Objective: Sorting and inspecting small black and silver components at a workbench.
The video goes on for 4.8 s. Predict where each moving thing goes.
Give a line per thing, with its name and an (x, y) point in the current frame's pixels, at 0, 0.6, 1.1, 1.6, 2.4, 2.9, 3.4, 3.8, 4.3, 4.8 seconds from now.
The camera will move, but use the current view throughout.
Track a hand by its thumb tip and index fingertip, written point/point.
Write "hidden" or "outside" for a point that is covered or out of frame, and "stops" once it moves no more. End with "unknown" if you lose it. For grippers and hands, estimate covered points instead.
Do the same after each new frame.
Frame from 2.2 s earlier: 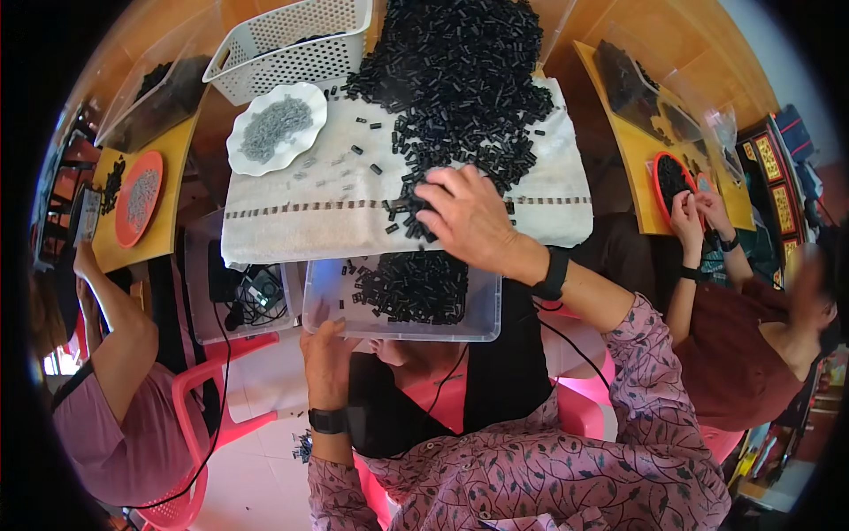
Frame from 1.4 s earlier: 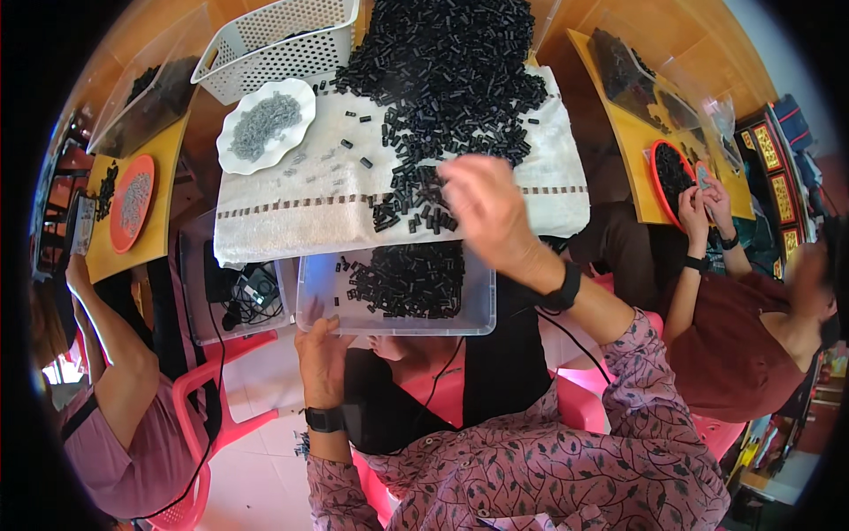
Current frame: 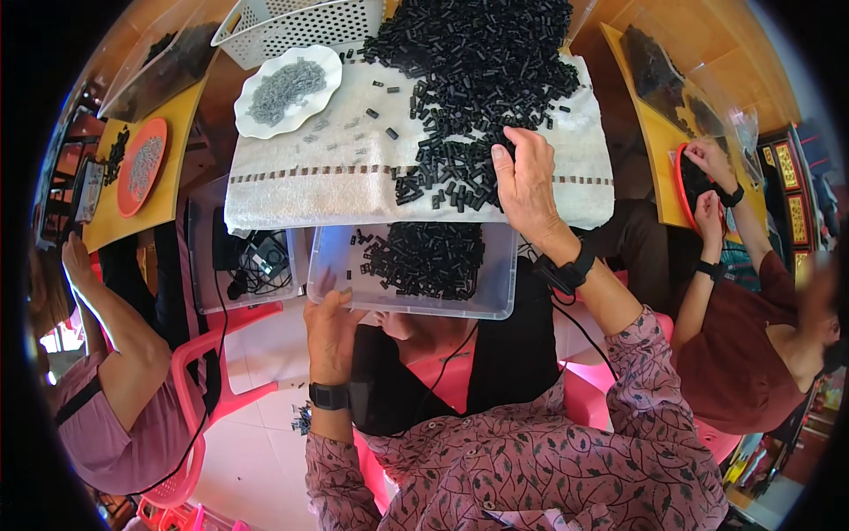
pile of small black plastic components: hidden (477, 66) (478, 61) (480, 54) (479, 48) (482, 41) (476, 42) (480, 51) (469, 50) (471, 56)

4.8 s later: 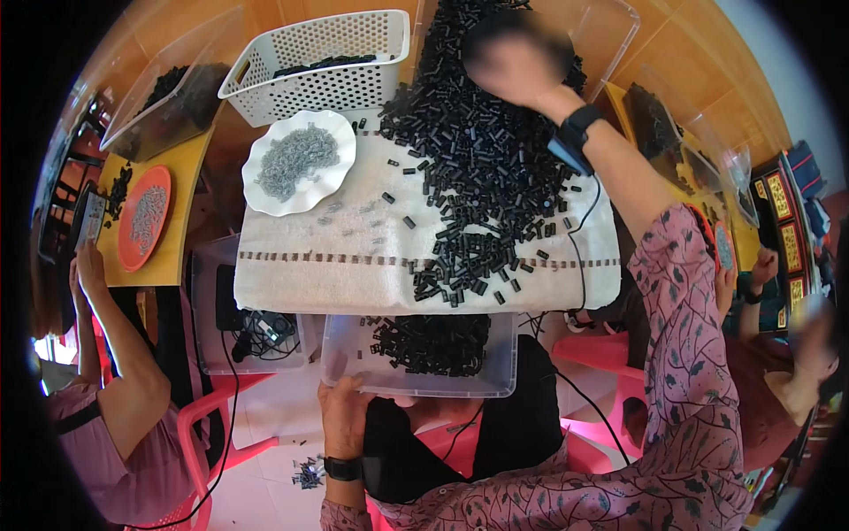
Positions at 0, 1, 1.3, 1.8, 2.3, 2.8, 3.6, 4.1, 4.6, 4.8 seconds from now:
right hand: (475, 73)/(485, 54) (484, 122)/(493, 106) (512, 143)/(510, 127) (575, 125)/(571, 122) (560, 143)/(568, 135) (507, 162)/(510, 135) (461, 160)/(462, 130) (459, 186)/(464, 166) (404, 146)/(403, 123) (431, 167)/(432, 154)

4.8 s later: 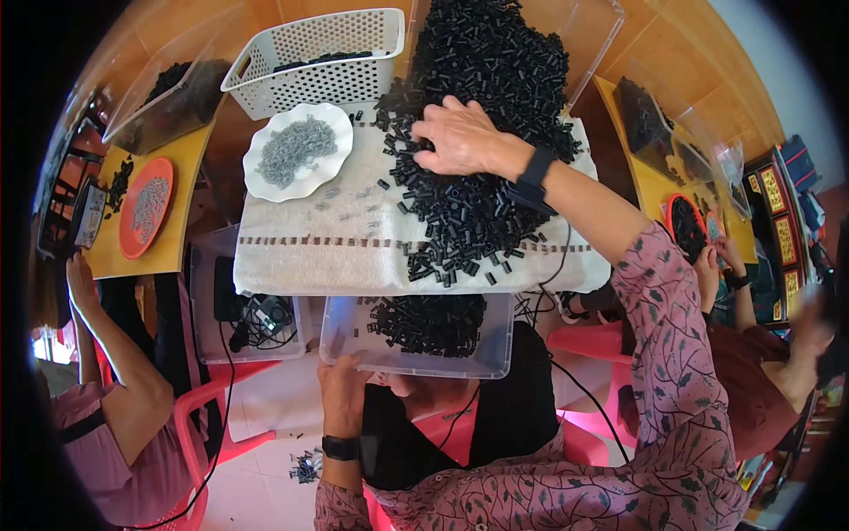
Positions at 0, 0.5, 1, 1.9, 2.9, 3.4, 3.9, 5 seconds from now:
pile of small black plastic components: (480, 122) (478, 128) (479, 136) (480, 147) (483, 137) stops
right hand: (424, 157)/(425, 144) (486, 130)/(485, 114) (460, 182)/(458, 160) (441, 318)/(432, 299) (412, 208)/(415, 190) (430, 273)/(429, 260) (496, 203)/(498, 179) (452, 279)/(446, 257)

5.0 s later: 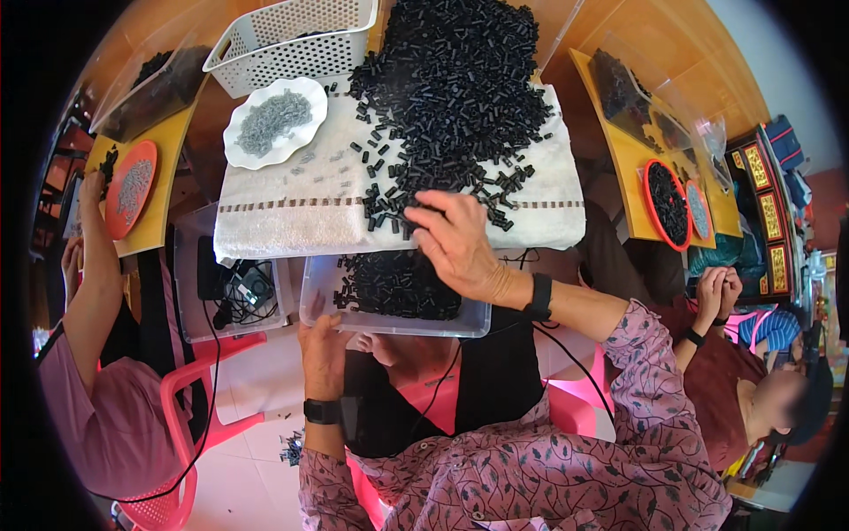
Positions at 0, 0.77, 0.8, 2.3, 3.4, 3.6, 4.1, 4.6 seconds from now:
clear plastic bin: (398, 291) (395, 292) (394, 293) (397, 289) (385, 300) (400, 292) (392, 285) (373, 259)
left hand: (333, 316)/(320, 288) (332, 316)/(320, 288) (332, 316)/(320, 287) (336, 314)/(325, 287) (320, 333)/(316, 314) (333, 324)/(329, 310) (331, 306)/(328, 297) (308, 313)/(314, 302)
right hand: (424, 234)/(417, 211) (443, 294)/(432, 276) (450, 289)/(438, 271) (434, 199)/(422, 189) (473, 283)/(482, 270) (476, 296)/(475, 286) (470, 287)/(471, 291) (437, 251)/(444, 258)

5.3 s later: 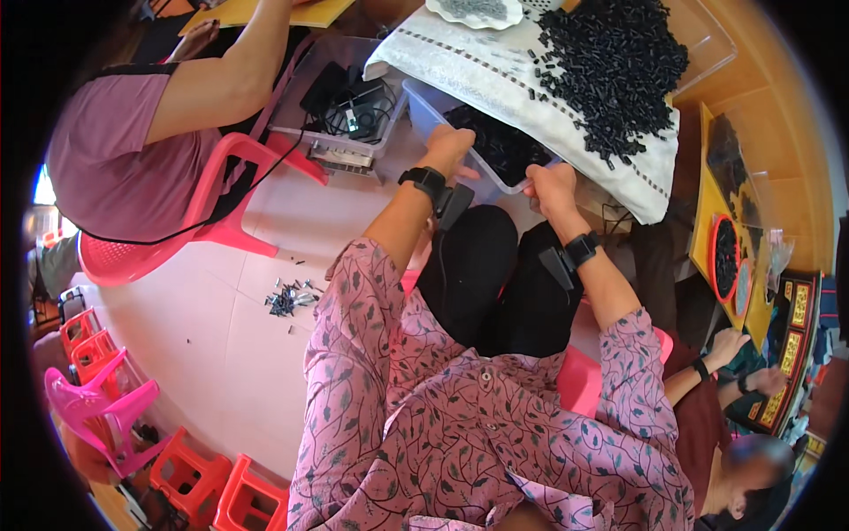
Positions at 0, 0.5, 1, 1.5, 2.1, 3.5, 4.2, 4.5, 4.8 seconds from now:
clear plastic bin: (483, 138) (486, 152) (442, 158) (329, 217) (291, 240) (267, 337) (298, 306) stops
left hand: (473, 134)/(463, 135) (434, 144)/(431, 139) (386, 161)/(390, 155) (276, 269)/(285, 264) (268, 287)/(270, 283) (285, 375)/(284, 373) (311, 341)/(312, 341) (310, 339)/(310, 339) (287, 325)/(292, 323)
right hand: (529, 170)/(529, 181) (529, 187)/(511, 216) (526, 215)/(520, 231) (527, 208)/(520, 222) (507, 295)/(498, 290) (486, 294)/(487, 294) (485, 287)/(492, 288) (498, 267)/(498, 267) (525, 232)/(522, 234)

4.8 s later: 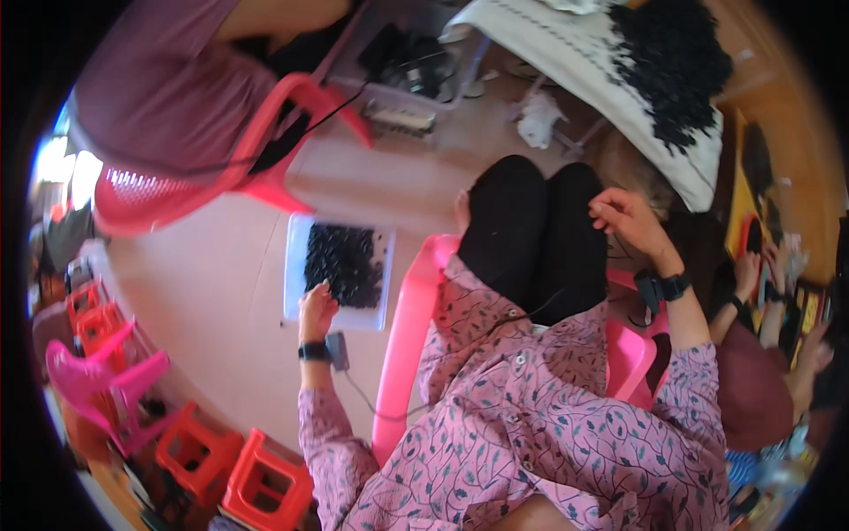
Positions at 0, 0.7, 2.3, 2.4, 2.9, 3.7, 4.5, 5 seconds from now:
pile of small black plastic components: (671, 64) (671, 64) (682, 63) (681, 64) (679, 65) (678, 65) (683, 61) (690, 45)
left hand: (323, 287)/(327, 285) (410, 298)/(405, 275) (644, 143)/(653, 120) (642, 146)/(652, 120) (645, 132)/(650, 113) (610, 86)/(601, 58) (643, 97)/(645, 79) (618, 94)/(615, 82)
right hand: (597, 207)/(592, 209) (589, 313)/(587, 312) (653, 165)/(684, 158) (652, 166)/(684, 157) (663, 154)/(679, 145) (693, 163)/(703, 157) (672, 120)/(681, 112) (637, 62)/(631, 51)

